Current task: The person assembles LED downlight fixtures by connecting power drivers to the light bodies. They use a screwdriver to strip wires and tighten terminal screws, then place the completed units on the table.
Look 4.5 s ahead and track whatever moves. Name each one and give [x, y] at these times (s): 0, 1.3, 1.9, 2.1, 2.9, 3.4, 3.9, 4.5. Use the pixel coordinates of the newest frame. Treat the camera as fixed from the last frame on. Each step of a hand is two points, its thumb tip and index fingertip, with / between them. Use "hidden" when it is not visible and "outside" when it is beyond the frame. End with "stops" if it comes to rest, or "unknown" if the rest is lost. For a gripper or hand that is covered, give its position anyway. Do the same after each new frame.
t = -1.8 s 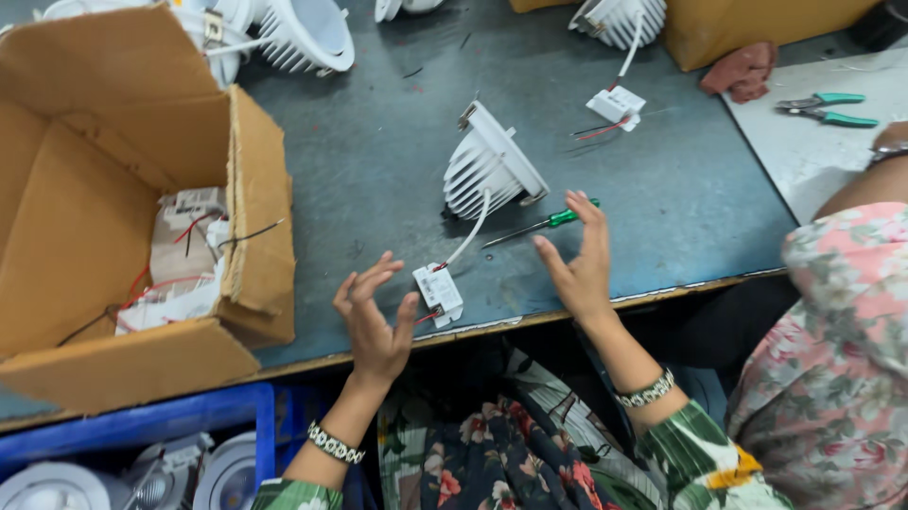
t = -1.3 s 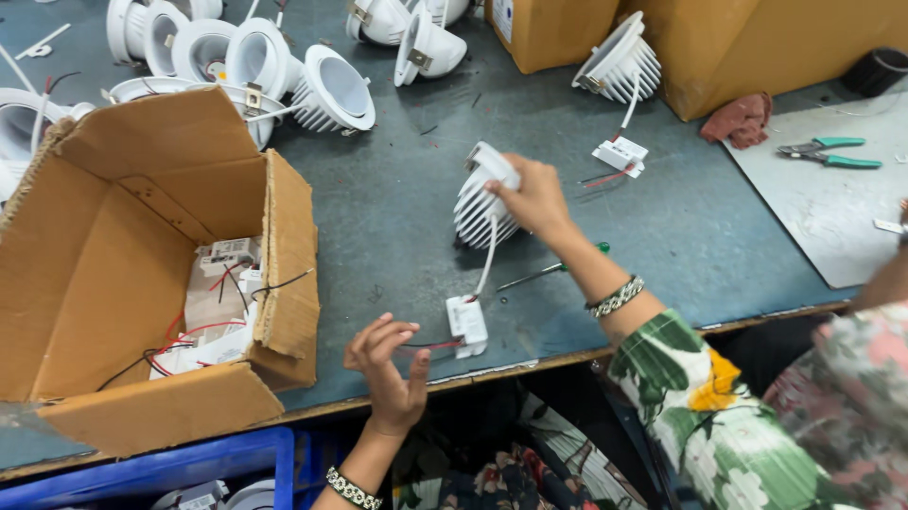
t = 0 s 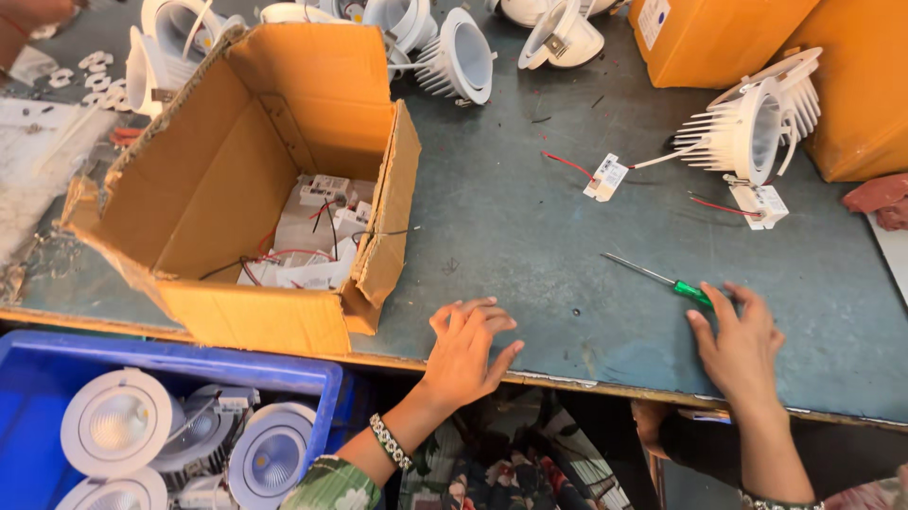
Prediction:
green-handled screwdriver: [667, 282] [732, 291] [665, 294] [662, 297] [643, 291] [634, 289] [632, 300] [653, 276]
white finned LED downlight: [562, 35] [562, 35] [562, 35] [562, 35] [574, 43] [561, 57] [548, 114] [556, 114]
left hand: [517, 346]/[509, 323] [496, 296]/[484, 276] [575, 150]/[557, 102] [558, 101]/[531, 42] [560, 91]/[535, 54] [567, 113]/[555, 84] [477, 134]/[480, 103] [540, 173]/[538, 171]
right hand: [690, 317]/[704, 288] [730, 319]/[746, 314] [659, 328]/[664, 306] [658, 332]/[662, 310] [653, 324]/[658, 304] [651, 321]/[652, 301] [649, 325]/[650, 306] [673, 289]/[681, 280]

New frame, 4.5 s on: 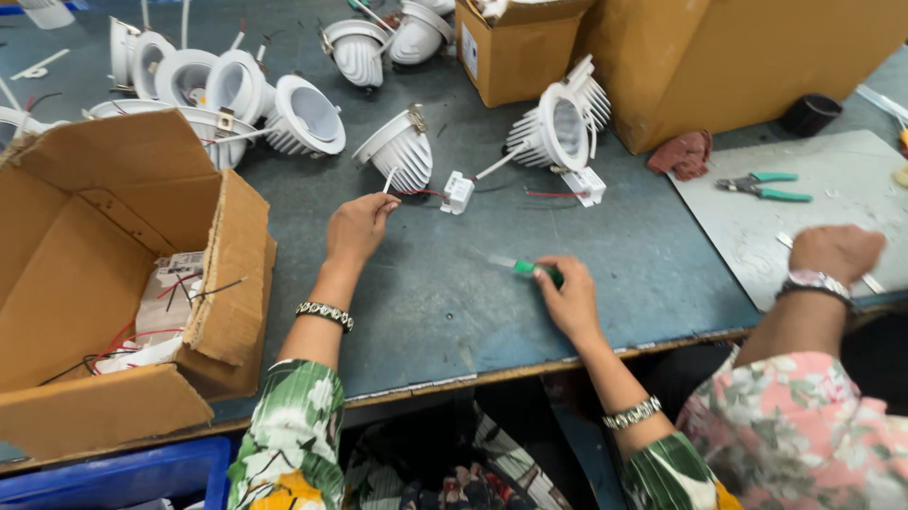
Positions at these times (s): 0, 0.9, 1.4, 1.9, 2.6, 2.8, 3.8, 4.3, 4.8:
green-handled screwdriver: [514, 265] [536, 268] stops
white finned LED downlight: [397, 149] [383, 291] [395, 302] [452, 285] [479, 286] [481, 285] [476, 286] [468, 288] [469, 289]
left hand: [394, 201]/[393, 200] [304, 366]/[311, 359] [320, 385]/[328, 380] [364, 358]/[383, 348] [346, 347]/[348, 332] [347, 348]/[349, 336] [370, 361]/[369, 354] [369, 365]/[365, 362] [374, 373]/[368, 363]
right hand: [538, 272]/[542, 262] [400, 291]/[437, 229] [432, 298]/[438, 270] [514, 278]/[533, 229] [371, 357]/[364, 346] [378, 352]/[370, 347] [372, 362]/[382, 353] [378, 365]/[379, 360] [390, 364]/[393, 362]

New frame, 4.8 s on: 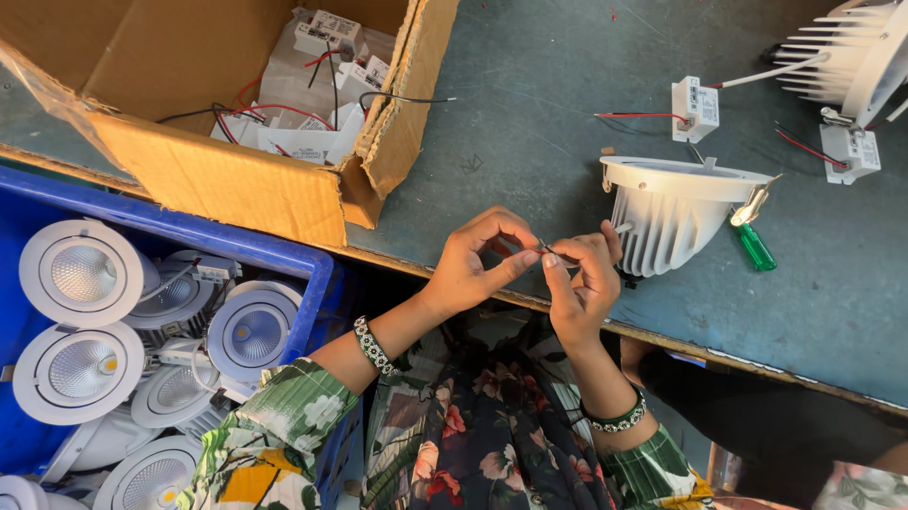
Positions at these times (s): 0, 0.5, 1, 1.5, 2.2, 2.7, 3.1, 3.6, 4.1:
white finned LED downlight: [675, 210] [673, 207] [674, 206] [669, 209] [651, 201] [635, 198] [646, 210] [642, 195] [642, 197]
small white LED driver with wires: hidden hidden hidden hidden hidden hidden hidden [503, 267] [461, 248]
left hand: [531, 258]/[529, 245] [533, 258]/[529, 248] [513, 232]/[511, 229] [364, 108]/[374, 99] [485, 60]/[482, 40] unknown
right hand: [547, 254]/[551, 254] [549, 255]/[555, 255] [554, 260]/[558, 260] [564, 268]/[571, 266] [557, 278]/[564, 274] [545, 284]/[548, 282] [561, 294]/[563, 288] [576, 300]/[588, 302] [571, 304]/[584, 303]

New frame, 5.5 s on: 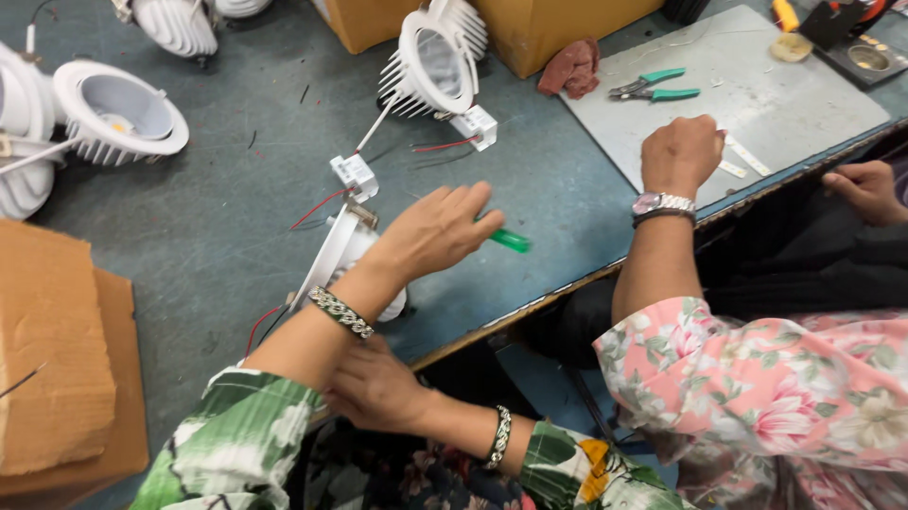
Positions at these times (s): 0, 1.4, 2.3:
green-handled screwdriver: [485, 231] [268, 384] [118, 360]
white finned LED downlight: [348, 269] [328, 273] [321, 280]
left hand: [479, 232]/[482, 222] [266, 389]/[221, 402] [140, 372]/[151, 357]
right hand: [329, 398]/[316, 377] [332, 392]/[340, 384] [326, 397]/[335, 389]

